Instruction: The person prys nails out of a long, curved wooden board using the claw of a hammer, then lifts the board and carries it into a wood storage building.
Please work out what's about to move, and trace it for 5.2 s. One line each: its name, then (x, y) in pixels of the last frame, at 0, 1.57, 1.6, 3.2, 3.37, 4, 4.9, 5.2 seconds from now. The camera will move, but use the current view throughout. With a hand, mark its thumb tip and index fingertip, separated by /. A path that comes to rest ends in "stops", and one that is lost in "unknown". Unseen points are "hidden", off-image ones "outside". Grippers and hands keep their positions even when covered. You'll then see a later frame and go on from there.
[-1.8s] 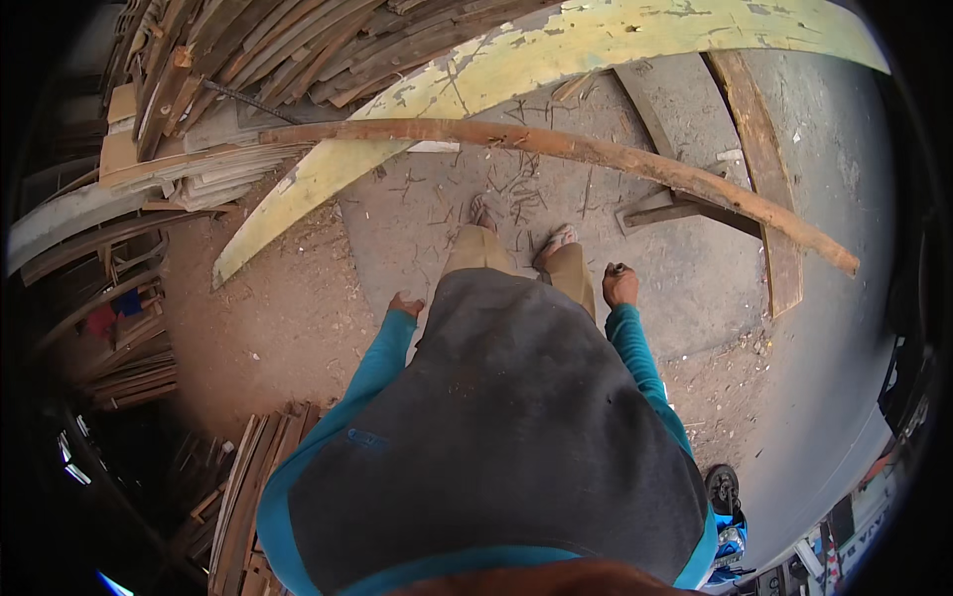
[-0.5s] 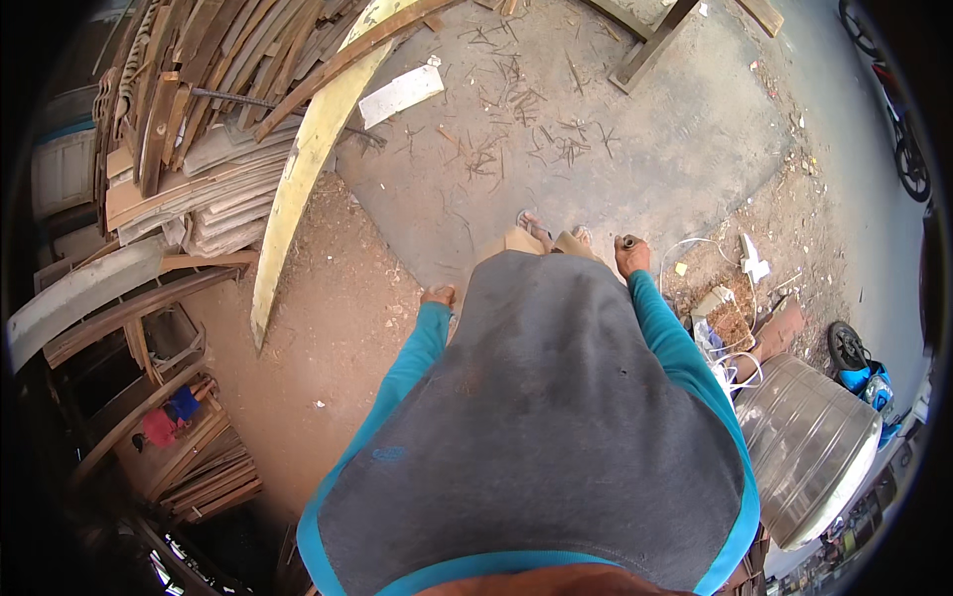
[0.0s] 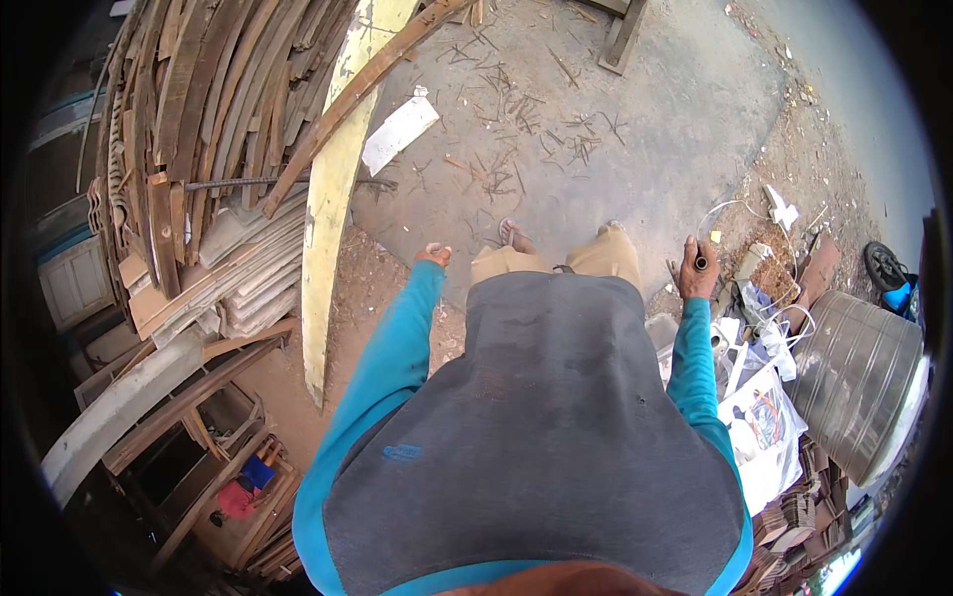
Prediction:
claw hammer with dark pipe handle: (698, 264) (530, 133) (529, 132) (578, 169) (633, 202) (653, 187) (661, 23) (647, 7)
small wooden block: hidden (371, 44) (368, 44) (549, 117) (564, 123) (508, 70) (472, 72) (502, 67)
left hand: (446, 248)/(437, 246) (395, 56)/(380, 55) (394, 52)/(380, 53) (536, 124)/(535, 127) (548, 135)/(543, 140) (494, 82)/(498, 100) (501, 80)/(490, 88) (512, 85)/(519, 91)
right hand: (685, 240)/(685, 250) (535, 123)/(539, 135) (534, 122)/(537, 133) (581, 154)/(581, 163) (632, 181)/(628, 197) (641, 163)/(640, 193) outside/(648, 23) outside/(640, 14)

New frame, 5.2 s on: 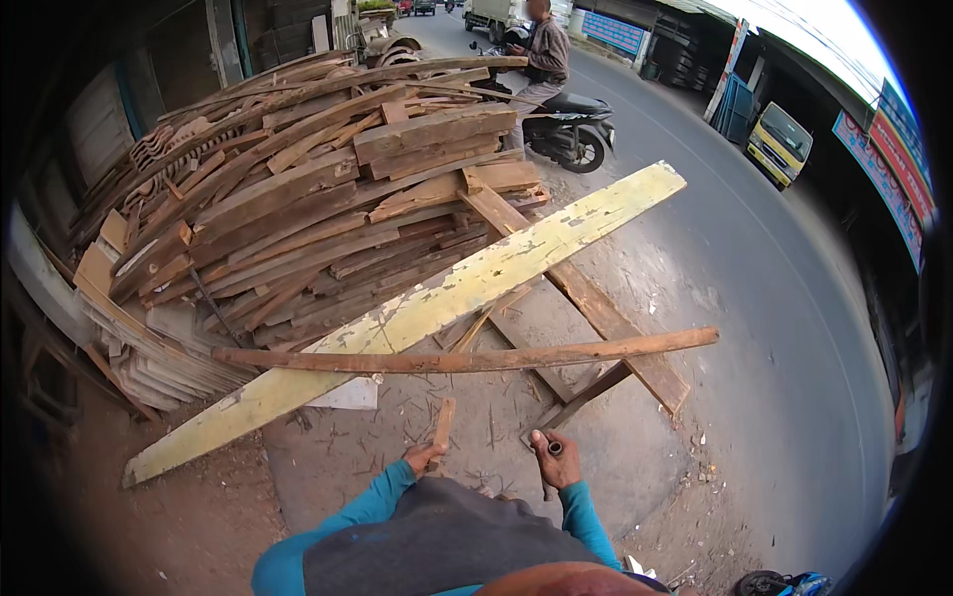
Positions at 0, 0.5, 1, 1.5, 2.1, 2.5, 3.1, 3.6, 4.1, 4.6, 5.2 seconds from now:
claw hammer with dark pipe handle: (549, 450) (503, 379) (442, 334) (405, 342) (422, 334) (435, 340) (461, 326) (467, 318) (477, 319) (509, 324) (509, 344)
small wooden block: (442, 428) (468, 401) (461, 369) (470, 361) (462, 362) (457, 367) (451, 374) (458, 373) (463, 369) (462, 380) (446, 387)
left hand: (441, 444)/(443, 448) (470, 424)/(463, 415) (476, 391)/(451, 388) (487, 379)/(461, 379) (483, 377)/(456, 382) (479, 376)/(452, 380) (474, 390)/(449, 391) (479, 388)/(447, 390) (477, 384)/(451, 388) (473, 380)/(454, 387) (469, 388)/(447, 409)
right hand: (533, 434)/(544, 451) (510, 345)/(509, 363) (414, 298)/(427, 319) (343, 324)/(369, 330) (374, 320)/(395, 323) (394, 320)/(408, 313) (433, 313)/(445, 319) (444, 298)/(461, 302) (452, 303)/(468, 305) (534, 315)/(531, 320) (496, 360)/(508, 358)

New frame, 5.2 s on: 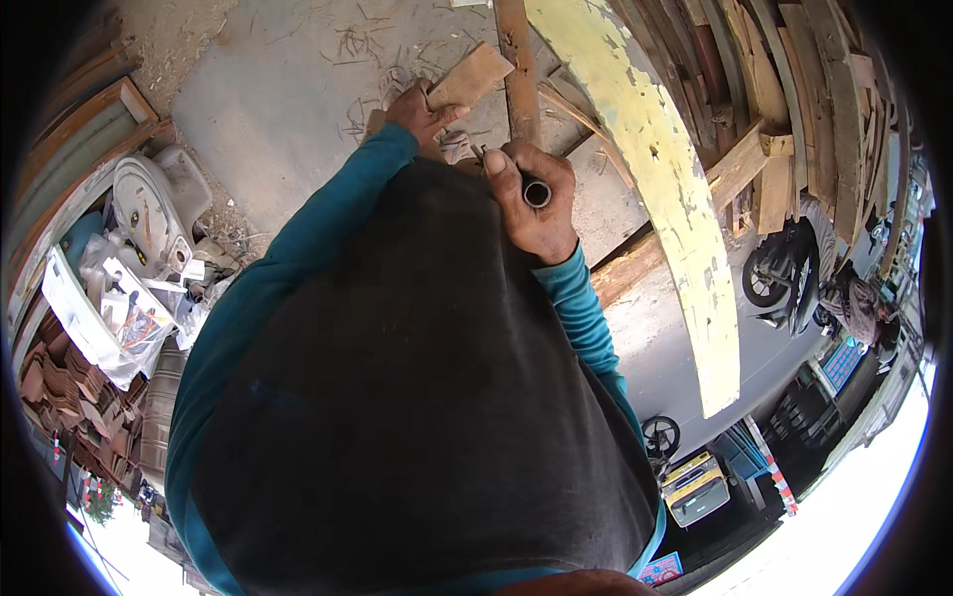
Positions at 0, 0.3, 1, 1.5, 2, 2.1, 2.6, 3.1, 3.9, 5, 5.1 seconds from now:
claw hammer with dark pipe handle: (524, 186) (519, 145) (530, 29) (499, 1) outside outside outside outside (571, 128) outside outside
small wooden block: (468, 80) (456, 72) (514, 98) (519, 84) (523, 88) (525, 87) (529, 92) (533, 92) (538, 81) (524, 65) (525, 65)
left hand: (467, 114)/(436, 88) (445, 110)/(418, 70) (496, 129)/(494, 88) (494, 112)/(492, 84) (507, 111)/(507, 84) (508, 110)/(510, 85) (505, 107)/(513, 85) (511, 115)/(511, 92) (500, 111)/(530, 68) (508, 86)/(510, 57) (506, 86)/(507, 62)
right hand: (487, 162)/(496, 183) (544, 102)/(543, 139) outside outside outside outside outside outside (601, 190)/(595, 189) outside outside

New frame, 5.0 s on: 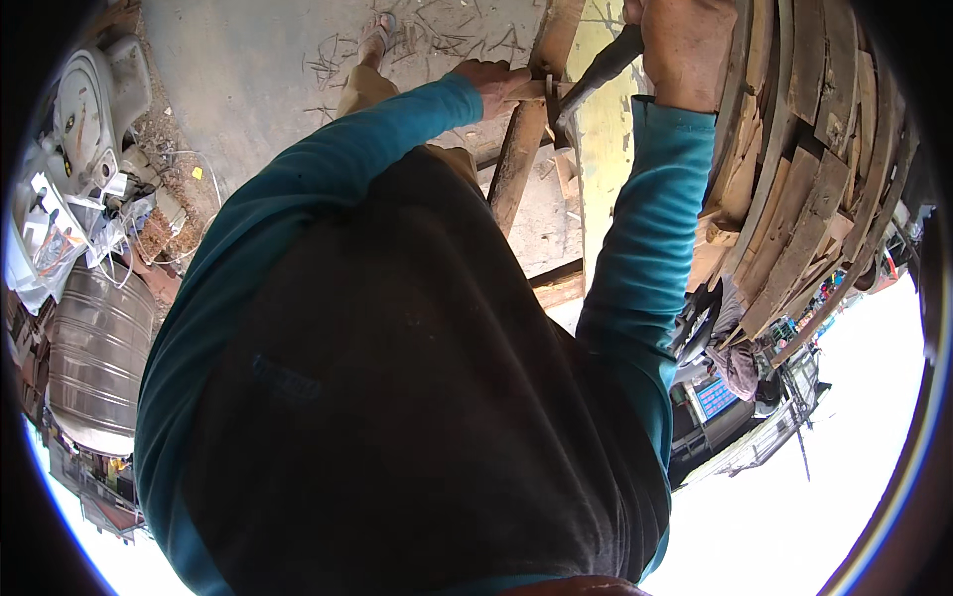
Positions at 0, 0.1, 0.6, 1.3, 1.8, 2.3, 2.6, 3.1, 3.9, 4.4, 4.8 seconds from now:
claw hammer with dark pipe handle: (609, 63) (592, 31) outside (637, 259) (618, 226) (601, 23) outside (631, 34) (707, 118) (652, 247) (581, 350)
small wooden block: (535, 91) (536, 92) (542, 98) (538, 103) (489, 113) (536, 101) (549, 103) (546, 106) (524, 89) (538, 85) (492, 77)
left hand: (509, 104)/(524, 76) (507, 104)/(520, 80) (514, 106)/(528, 83) (496, 112)/(545, 86) (460, 143)/(466, 93) (537, 105)/(516, 78) (531, 113)/(525, 77) (504, 121)/(518, 80) (495, 103)/(515, 66) (485, 101)/(501, 58) (466, 71)/(466, 93)
right hand: outside outside outside (656, 279)/(625, 264) (695, 172)/(657, 200) outside outside outside/(655, 4) (682, 46)/(660, 64) (605, 234)/(589, 238) (541, 337)/(540, 334)

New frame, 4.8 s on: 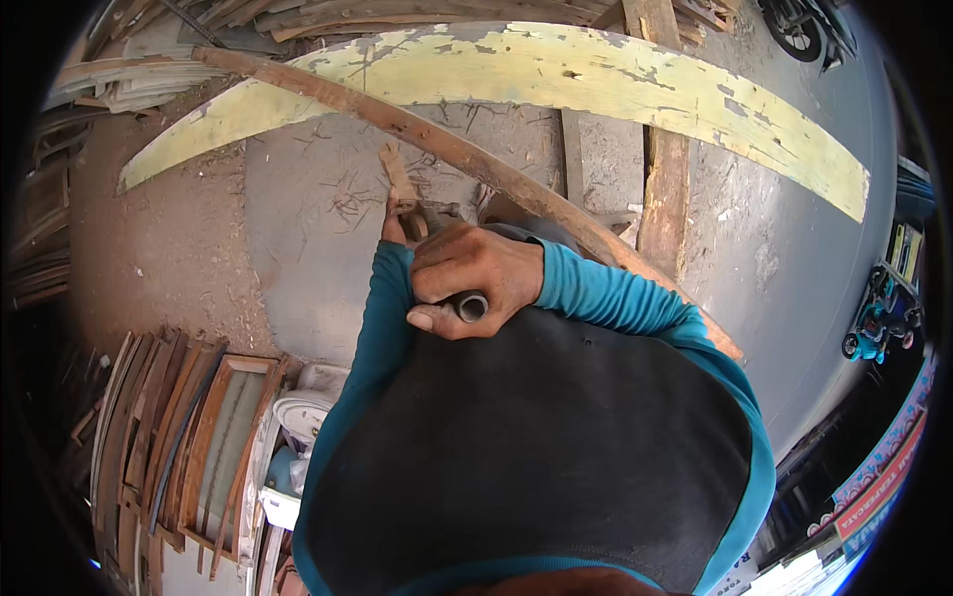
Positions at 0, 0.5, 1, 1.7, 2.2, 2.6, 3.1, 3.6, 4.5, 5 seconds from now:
claw hammer with dark pipe handle: (447, 291) (452, 115) (564, 55) (538, 62) stops
small wooden block: (398, 174) (316, 198) (321, 117) (407, 73) stops
long narrow brown wooden board: (469, 158) (469, 158) (469, 158) (508, 163) (401, 165) (434, 187) (491, 218) (471, 274) (391, 422) (381, 480)
left hand: (393, 190)/(422, 186) (349, 212)/(309, 229) (343, 151)/(312, 143) (376, 88)/(349, 87) (385, 143)/(421, 141) (391, 138)/(418, 142) (348, 164)/(376, 153) (314, 216)/(335, 199) (278, 368)/(293, 331) (278, 389)/(293, 366)
right hand: (422, 316)/(460, 301) (572, 82)/(544, 107) (666, 56)/(643, 66) (506, 195)/(511, 173) (506, 202)/(509, 212) (522, 200)/(532, 211) (492, 239)/(512, 224) (465, 276)/(480, 243) (439, 381)/(448, 364) (492, 379)/(497, 363)

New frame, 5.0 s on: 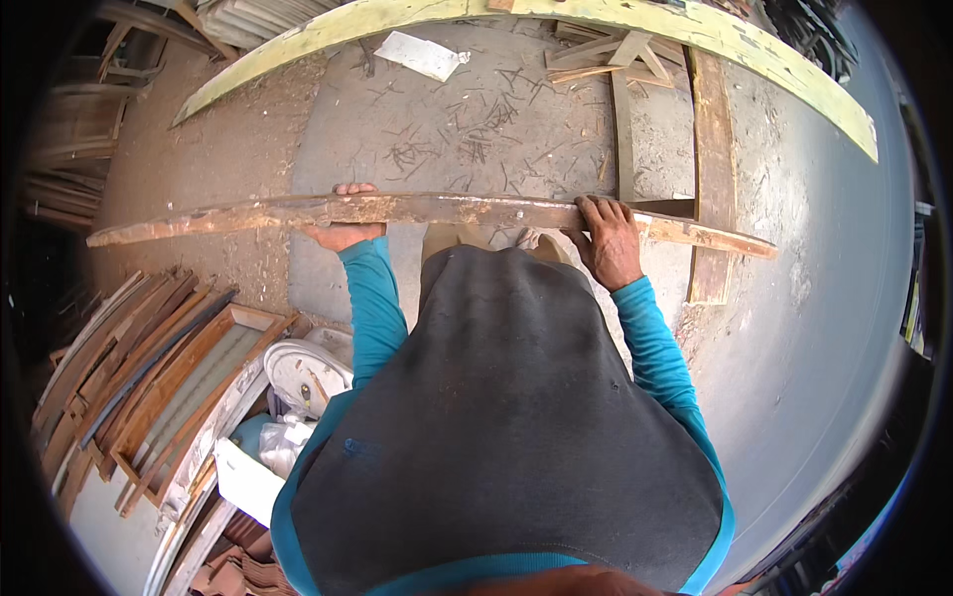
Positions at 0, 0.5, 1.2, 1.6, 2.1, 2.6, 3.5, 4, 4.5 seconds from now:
claw hammer with dark pipe handle: outside outside outside (629, 23) (650, 23) (701, 27) (673, 89) (644, 55) (683, 66)
long narrow brown wooden board: (439, 209) (401, 154) (467, 127) (470, 108) (505, 94) (505, 78) (495, 73) (489, 71) (500, 81)
left hand: (298, 221)/(335, 184) (282, 181)/(328, 133) (334, 104)/(362, 102) (355, 67)/(388, 74) (385, 32)/(398, 45) (396, 38)/(408, 41) (405, 32)/(414, 30) stops
right hand: (574, 229)/(584, 199) (590, 190)/(606, 161) (652, 37)/(661, 45) (663, 19)/(685, 40) outside (745, 60)/(742, 79) (714, 106)/(713, 128) (671, 80)/(678, 97) (740, 128)/(741, 124)

